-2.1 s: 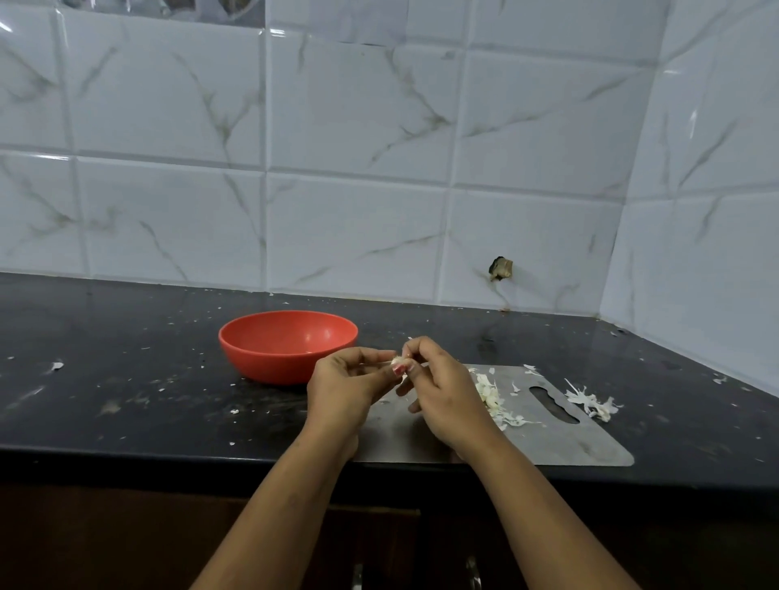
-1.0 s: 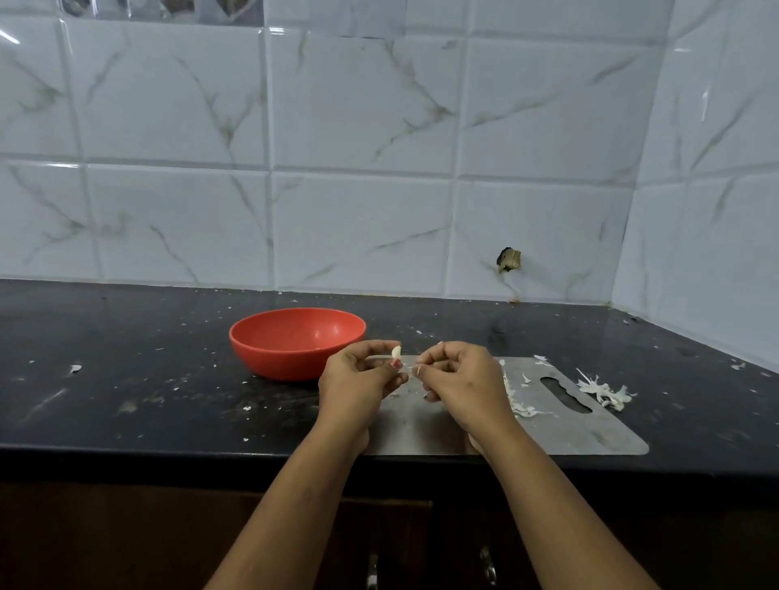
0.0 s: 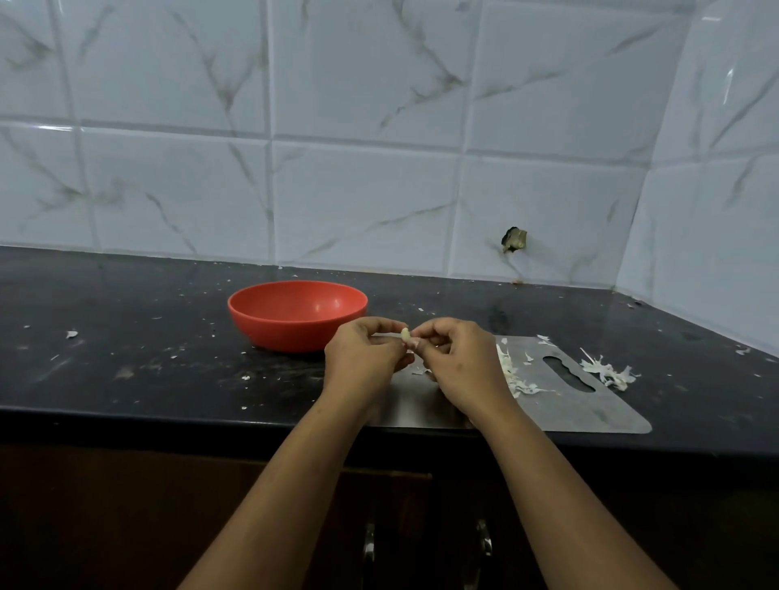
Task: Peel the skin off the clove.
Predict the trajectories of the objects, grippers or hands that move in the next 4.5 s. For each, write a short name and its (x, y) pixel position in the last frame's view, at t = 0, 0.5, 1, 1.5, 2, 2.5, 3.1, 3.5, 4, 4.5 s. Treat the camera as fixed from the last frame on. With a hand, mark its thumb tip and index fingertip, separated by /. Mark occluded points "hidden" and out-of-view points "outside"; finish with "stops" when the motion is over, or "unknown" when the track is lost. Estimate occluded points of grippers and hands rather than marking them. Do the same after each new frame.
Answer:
small garlic clove: (407, 336) (408, 339) (409, 337) (404, 336) (407, 335) (414, 334) (415, 331) (414, 338) (419, 335) (424, 325)
right hand: (410, 336)/(406, 338) (416, 338)/(405, 343) (419, 332)/(410, 339) (434, 332)/(415, 336) (417, 334)/(407, 321) (414, 336)/(416, 325) (413, 328)/(410, 318) (420, 335)/(411, 339) (426, 329)/(418, 333) (429, 324)/(421, 325)

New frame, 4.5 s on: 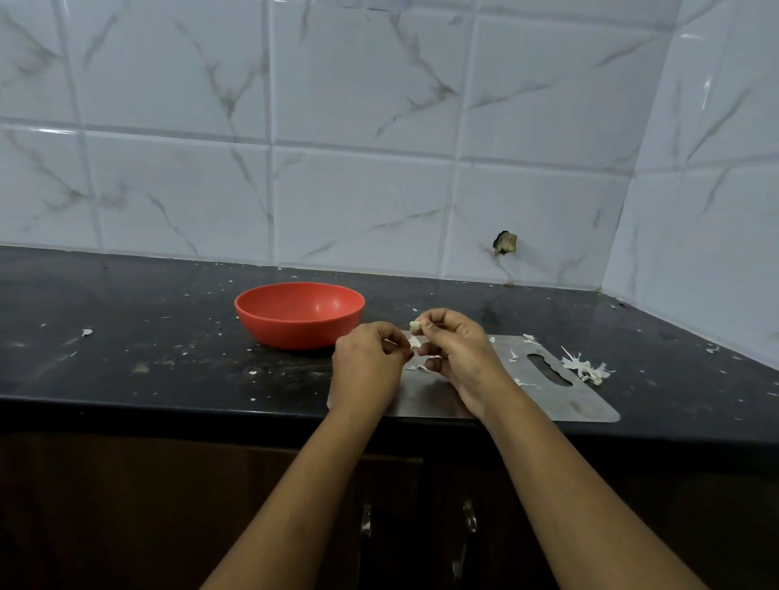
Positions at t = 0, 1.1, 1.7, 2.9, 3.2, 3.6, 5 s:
left hand: (407, 345)/(409, 343) (400, 333)/(411, 326) (402, 337)/(409, 332) (328, 284)/(352, 281) (380, 341)/(395, 338) (421, 349)/(421, 347) (398, 348)/(421, 337)
right hand: (422, 324)/(414, 325) (408, 337)/(405, 330) (420, 335)/(414, 341) (424, 348)/(398, 338) (433, 342)/(422, 346) (477, 308)/(470, 312) (459, 337)/(460, 321)

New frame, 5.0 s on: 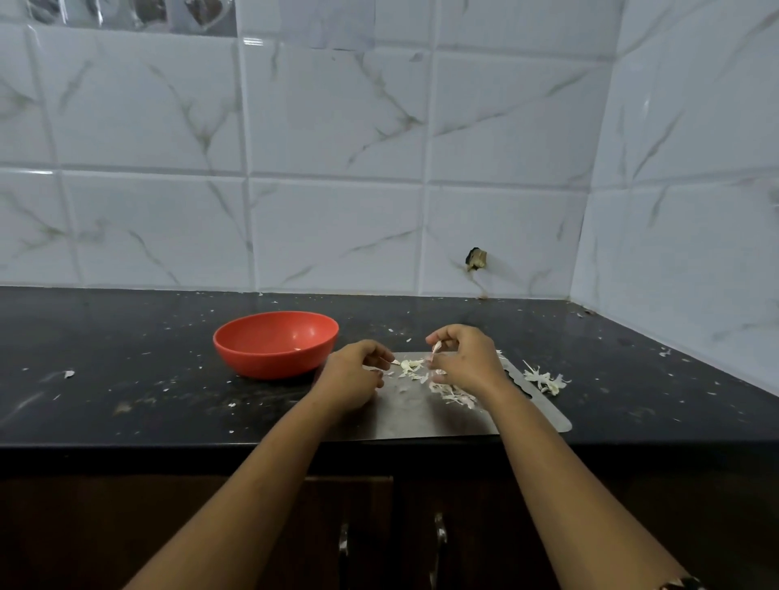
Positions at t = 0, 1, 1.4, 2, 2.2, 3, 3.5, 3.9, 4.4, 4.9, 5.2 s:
small garlic clove: (437, 347) (380, 369) (378, 374) (380, 372) (383, 371) (385, 366) (384, 371) (383, 370) stops
left hand: (369, 373)/(391, 361) (369, 369)/(374, 378) (361, 373)/(373, 371) (372, 371)/(364, 389) (372, 373)/(370, 388) (375, 368)/(380, 358) (360, 366)/(366, 362) (379, 366)/(384, 373) (377, 363)/(381, 386) (374, 359)/(380, 363) (380, 364)/(383, 364)
right hand: (426, 358)/(427, 343) (381, 366)/(376, 373) (380, 367)/(377, 385) (381, 369)/(377, 383) (382, 369)/(380, 382) (389, 367)/(378, 378) (386, 367)/(378, 379) (383, 370)/(379, 379) (388, 370)/(381, 377) (382, 369)/(378, 372) (387, 363)/(382, 368)

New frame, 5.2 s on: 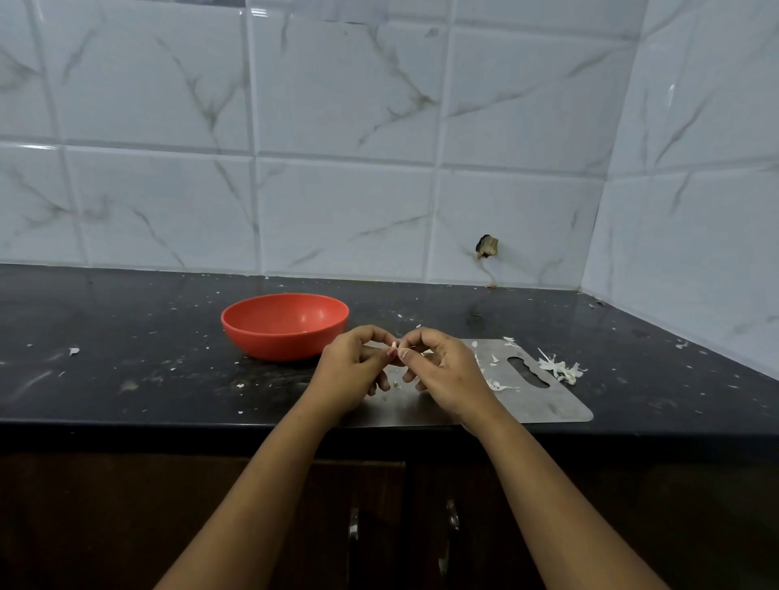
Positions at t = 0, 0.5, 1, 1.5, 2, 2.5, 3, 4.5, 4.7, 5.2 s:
small garlic clove: (394, 348) (382, 350) (375, 357) hidden hidden hidden hidden hidden hidden hidden
left hand: (393, 347)/(396, 347) (379, 348)/(384, 350) (373, 353)/(376, 354) (339, 297)/(335, 299) (310, 301)/(330, 304) (397, 363)/(397, 350) (390, 354)/(394, 361) (403, 363)/(388, 378) (390, 348)/(389, 367) (403, 371)/(398, 369)
right hand: (401, 347)/(395, 352) (423, 349)/(415, 355) (420, 354)/(403, 357) (411, 351)/(401, 354) (413, 346)/(389, 342) (399, 348)/(391, 337) (400, 351)/(402, 355) (398, 352)/(402, 374) (402, 350)/(402, 371) (404, 358)/(408, 359)

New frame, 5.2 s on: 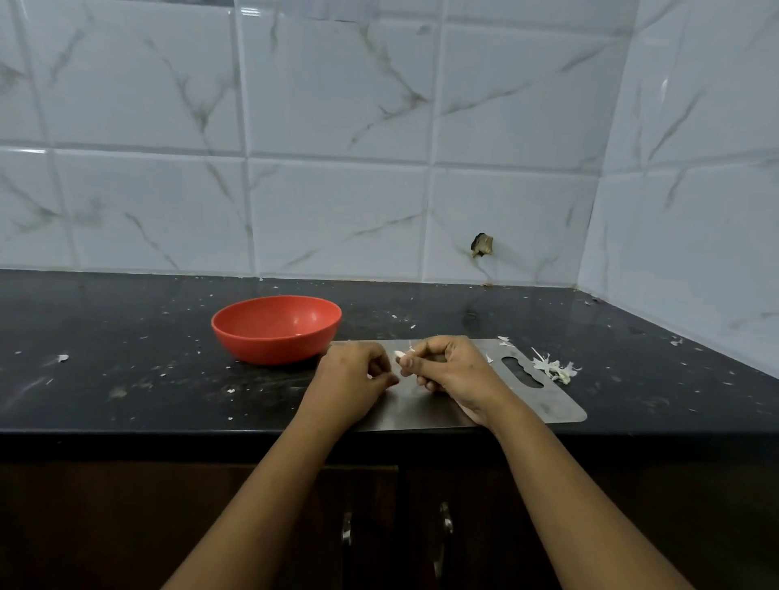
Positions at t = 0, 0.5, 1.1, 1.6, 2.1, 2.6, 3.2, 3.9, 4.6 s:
left hand: (396, 374)/(391, 371) (393, 355)/(392, 361) (393, 361)/(389, 385) (393, 359)/(398, 373) (390, 367)/(393, 388) (393, 368)/(396, 378) (396, 372)/(395, 371) (391, 352)/(391, 374) (396, 351)/(402, 373)
right hand: (396, 360)/(400, 361) (402, 360)/(393, 368) (403, 365)/(396, 370) (409, 360)/(403, 365) (418, 355)/(414, 362) (417, 357)/(420, 370) (400, 369)/(398, 364) (401, 363)/(407, 383) (402, 359)/(396, 358)

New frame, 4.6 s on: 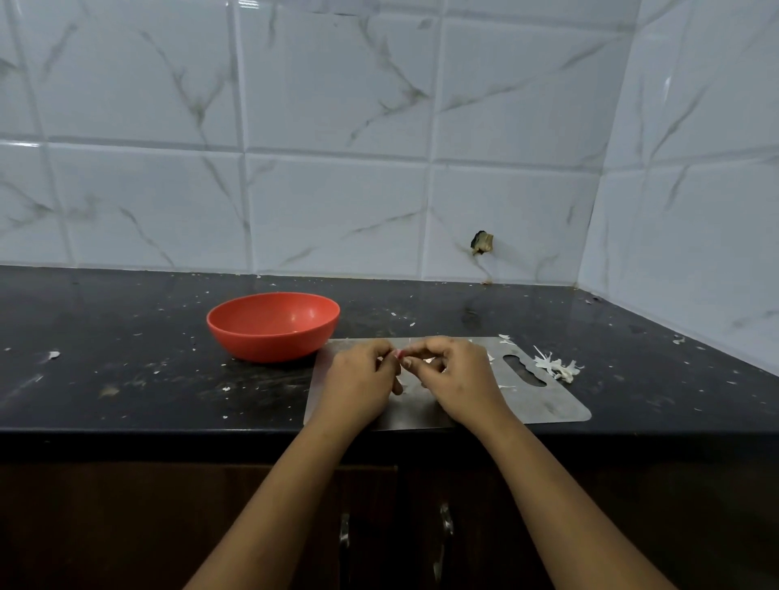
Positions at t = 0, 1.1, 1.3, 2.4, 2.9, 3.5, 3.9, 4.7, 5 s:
left hand: (395, 349)/(401, 371) (405, 363)/(404, 369) (403, 364)/(404, 373) (394, 355)/(409, 356) (397, 346)/(408, 349) (389, 359)/(397, 352) (385, 364)/(394, 353) (290, 310)/(300, 306) (284, 313)/(298, 308)
right hand: (402, 356)/(395, 355) (410, 368)/(401, 369) (411, 368)/(402, 371) (407, 357)/(404, 365) (413, 354)/(406, 360) (453, 355)/(436, 359) (431, 346)/(415, 348) (420, 343)/(399, 344) (427, 348)/(401, 337)

